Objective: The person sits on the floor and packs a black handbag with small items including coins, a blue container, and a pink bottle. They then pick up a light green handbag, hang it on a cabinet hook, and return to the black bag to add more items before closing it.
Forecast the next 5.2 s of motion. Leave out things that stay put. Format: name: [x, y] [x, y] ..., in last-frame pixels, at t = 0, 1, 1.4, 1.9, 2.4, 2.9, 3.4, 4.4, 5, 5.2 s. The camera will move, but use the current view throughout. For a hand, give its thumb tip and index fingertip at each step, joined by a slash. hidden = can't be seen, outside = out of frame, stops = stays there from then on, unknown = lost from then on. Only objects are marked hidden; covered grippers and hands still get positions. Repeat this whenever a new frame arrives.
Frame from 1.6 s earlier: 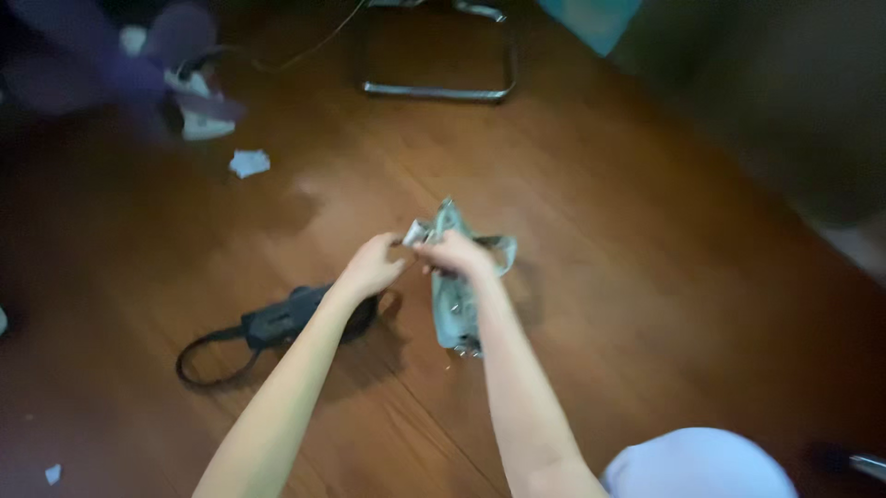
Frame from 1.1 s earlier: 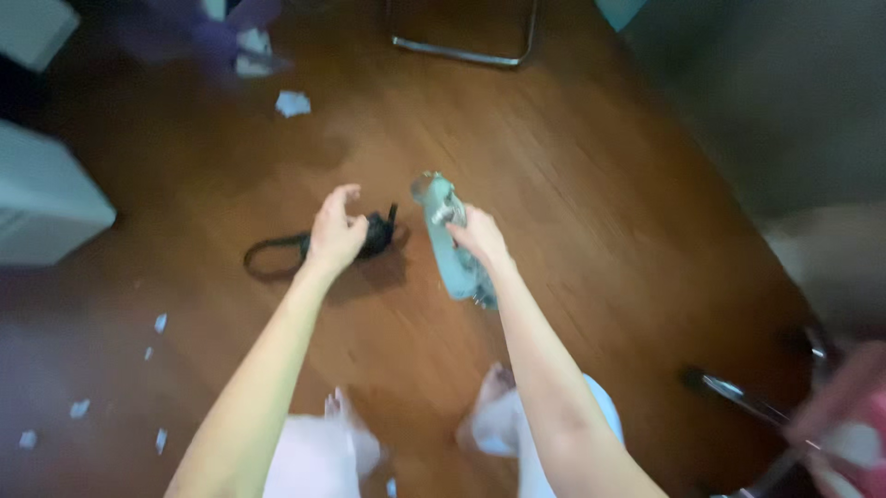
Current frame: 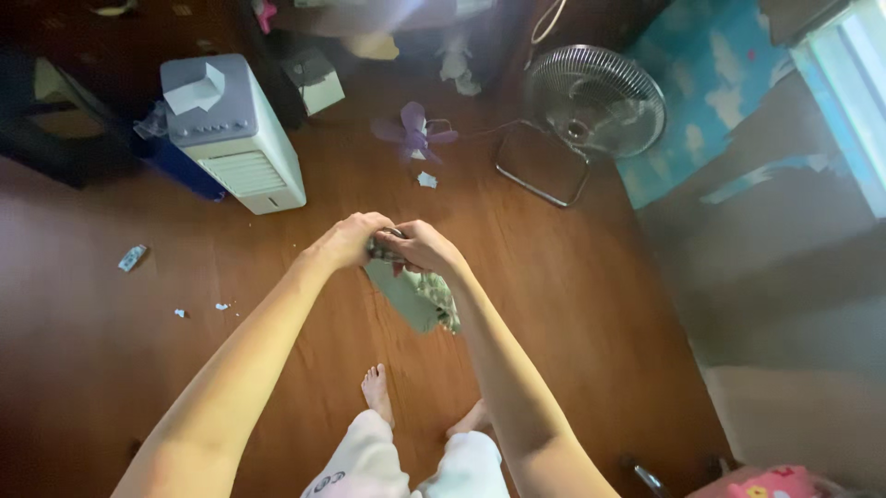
light green handbag: [413, 286] [464, 258] [488, 250] [454, 253] [383, 237] [342, 238] [375, 146] [399, 143] [349, 156] [307, 147]
left hand: [368, 257]/[397, 230] [475, 215]/[468, 202] [509, 209]/[504, 188] [458, 200]/[446, 184] [310, 179]/[329, 169] [262, 178]/[280, 183] [276, 159]/[310, 182] [371, 105]/[399, 90] [308, 108]/[318, 91] [252, 93]/[262, 79]
right hand: [379, 234]/[383, 253] [493, 300]/[499, 236] [531, 273]/[533, 226] [509, 257]/[504, 224] [443, 223]/[435, 195] [416, 204]/[410, 178] [463, 119]/[468, 101] [449, 87]/[442, 58] [398, 87]/[392, 52] [361, 85]/[352, 47]

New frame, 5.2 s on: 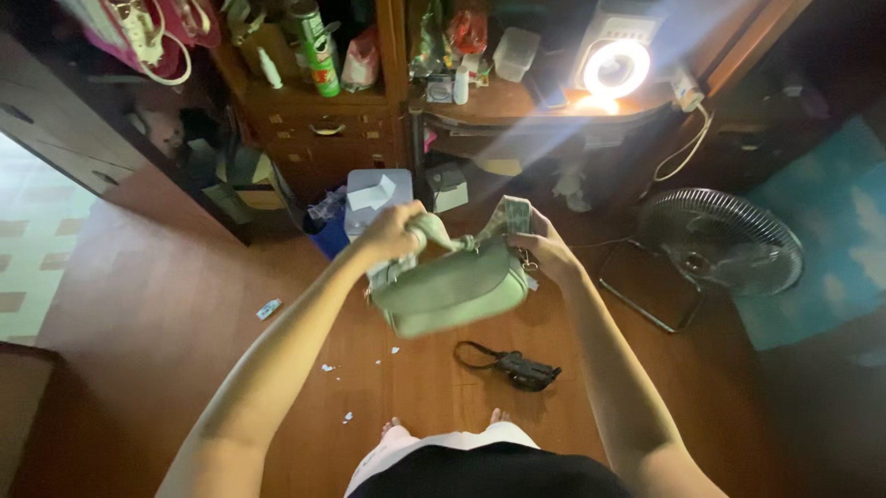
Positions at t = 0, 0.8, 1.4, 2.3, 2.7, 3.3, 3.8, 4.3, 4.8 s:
light green handbag: [448, 285] [381, 278] [443, 272] [485, 261] [439, 194] [430, 214] [429, 237] [430, 216] [421, 200]
left hand: [415, 238]/[424, 225] [374, 236]/[387, 222] [376, 201]/[384, 168] [473, 211]/[471, 202] [442, 169]/[445, 171] [401, 150]/[394, 134] [433, 195]/[441, 198] [443, 178]/[420, 148] [421, 197]/[425, 169]
right hand: [507, 240]/[503, 208] [380, 253]/[378, 214] [462, 222]/[453, 232] [496, 199]/[495, 197] [501, 249]/[508, 180] [466, 218]/[463, 202] [464, 215]/[466, 155] [468, 184]/[477, 161] [493, 185]/[474, 163]

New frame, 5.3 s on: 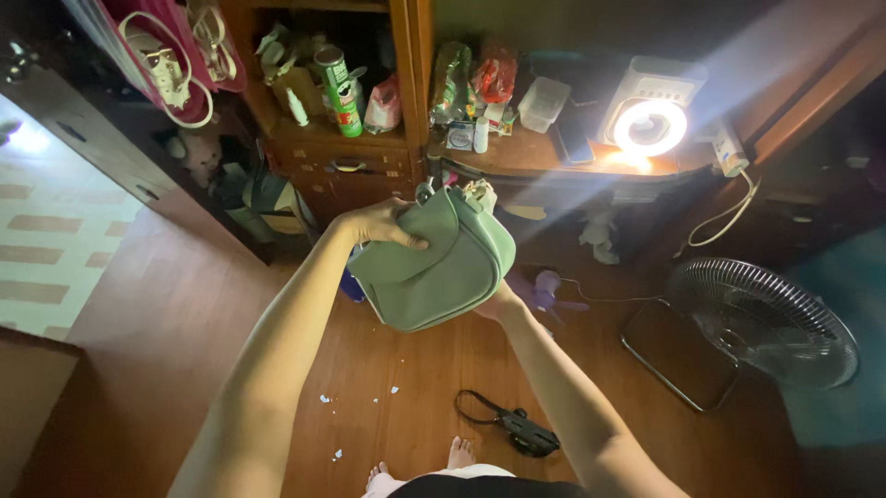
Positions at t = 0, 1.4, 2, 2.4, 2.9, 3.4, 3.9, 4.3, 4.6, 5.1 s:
light green handbag: [432, 263] [368, 236] [300, 194] [272, 163] [265, 143] [257, 136] [272, 78] [263, 50] [260, 42] [243, 23]
pink hanging bag organizer: [169, 55] [169, 55] [169, 55] [169, 55] [169, 55] [169, 55] [169, 55] [169, 55] outside [96, 9]
left hand: [425, 252]/[432, 226] [374, 216]/[397, 180] [280, 176]/[289, 101] [301, 98]/[319, 98] [307, 91]/[322, 97] [278, 76]/[299, 78] outside outside [68, 2]/outside outside
right hand: [446, 274]/[438, 251] [424, 213]/[417, 197] [349, 186]/[344, 149] [298, 162]/[289, 119] [285, 158]/[308, 86] [277, 112]/[275, 55] [304, 67]/[311, 21] [313, 44]/[321, 4] [308, 41]/outside [292, 25]/outside

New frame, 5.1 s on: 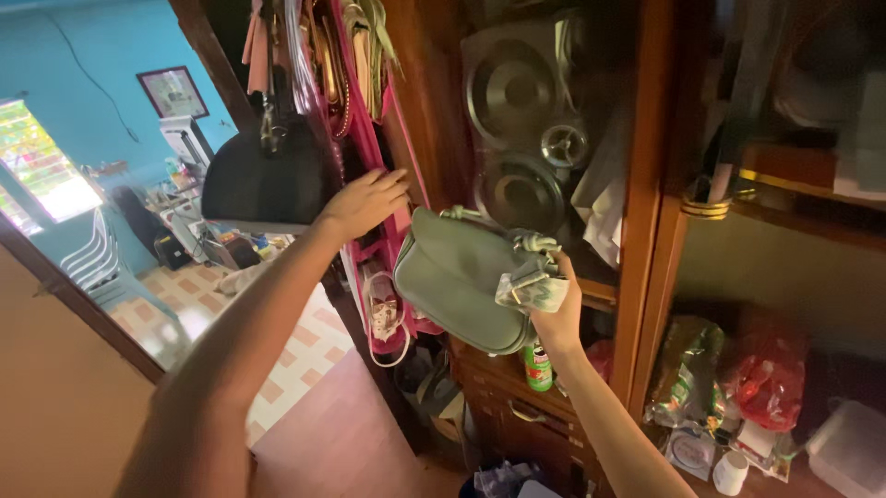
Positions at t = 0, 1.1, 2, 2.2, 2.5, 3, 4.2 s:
light green handbag: [468, 281] [491, 237] [496, 234] [490, 239] [460, 220] [431, 180] [364, 192]
black dome-shaped textured handbag: [269, 180] [295, 168] [315, 173] [315, 175] [304, 178] [280, 181] [281, 174]
pink hanging bag organizer: [377, 228] [394, 188] [404, 198] [402, 197] [382, 166] [379, 188] [387, 185]
left hand: [381, 207]/[399, 194] [417, 205]/[403, 191] [425, 231]/[406, 189] [405, 227]/[408, 193] [408, 215]/[399, 200] [375, 181]/[390, 186] [376, 224]/[372, 210]
right hand: [515, 289]/[537, 252] [527, 265]/[566, 232] [522, 257]/[559, 222] [529, 261]/[561, 227] [518, 247]/[542, 214] [475, 212]/[514, 186] [376, 257]/[383, 214]

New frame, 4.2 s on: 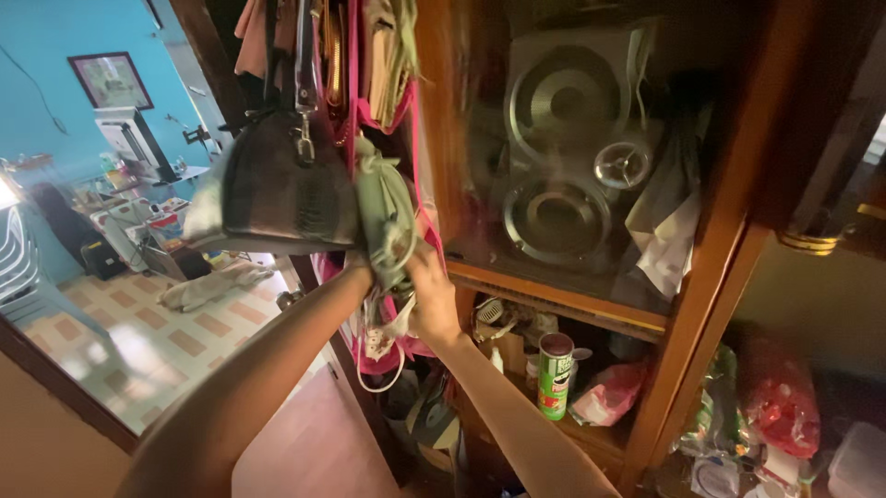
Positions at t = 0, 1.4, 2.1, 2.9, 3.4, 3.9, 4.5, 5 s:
light green handbag: [386, 214] [396, 179] [398, 192] [417, 186] stops
black dome-shaped textured handbag: [277, 185] [268, 185] [280, 203] [279, 191] [270, 202] [287, 185] [262, 175] [255, 174]
pink hanging bag organizer: [385, 201] [393, 221] [398, 216] [400, 222] [399, 234] [402, 228] [397, 215] [388, 216]
left hand: [375, 243]/[372, 227] [377, 260]/[373, 259] [402, 266]/[409, 257] [415, 228]/[428, 202] [405, 237]/[400, 216] [412, 234]/[418, 216] [392, 218]/[368, 207] [391, 226]/[376, 218]
right hand: [395, 287]/[408, 240] [382, 207]/[417, 162] [400, 231]/[412, 190] [419, 232]/[429, 230] [418, 223]/[438, 200] [428, 227]/[447, 194] [423, 228]/[423, 190] [406, 204]/[434, 163]

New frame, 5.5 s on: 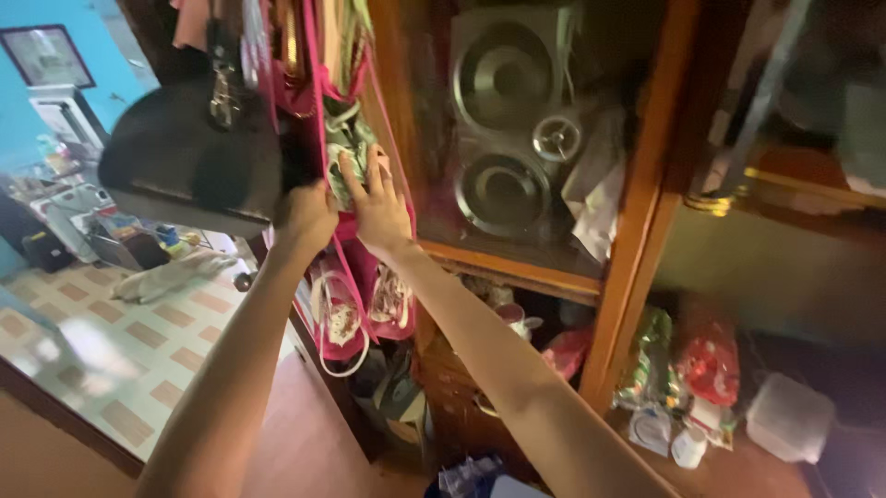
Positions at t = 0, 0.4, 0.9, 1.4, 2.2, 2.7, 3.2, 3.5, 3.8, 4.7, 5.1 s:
black dome-shaped textured handbag: [191, 158] [193, 165] [198, 170] [206, 157] [218, 174] hidden hidden hidden hidden hidden hidden
pink hanging bag organizer: [346, 201] [339, 182] [337, 186] [342, 184] [334, 272] [334, 272] [334, 272] hidden hidden hidden hidden
left hand: [332, 195]/[327, 197] [341, 202]/[333, 198] [351, 211]/[346, 206] [355, 224]/[340, 196] [389, 387]/[385, 357] [394, 463]/[395, 423] outside outside outside outside outside
right hand: [360, 209]/[342, 156] [339, 200]/[329, 157] [367, 222]/[352, 182] [368, 243]/[382, 191] [497, 411]/[487, 400] outside/[495, 486] outside outside unknown

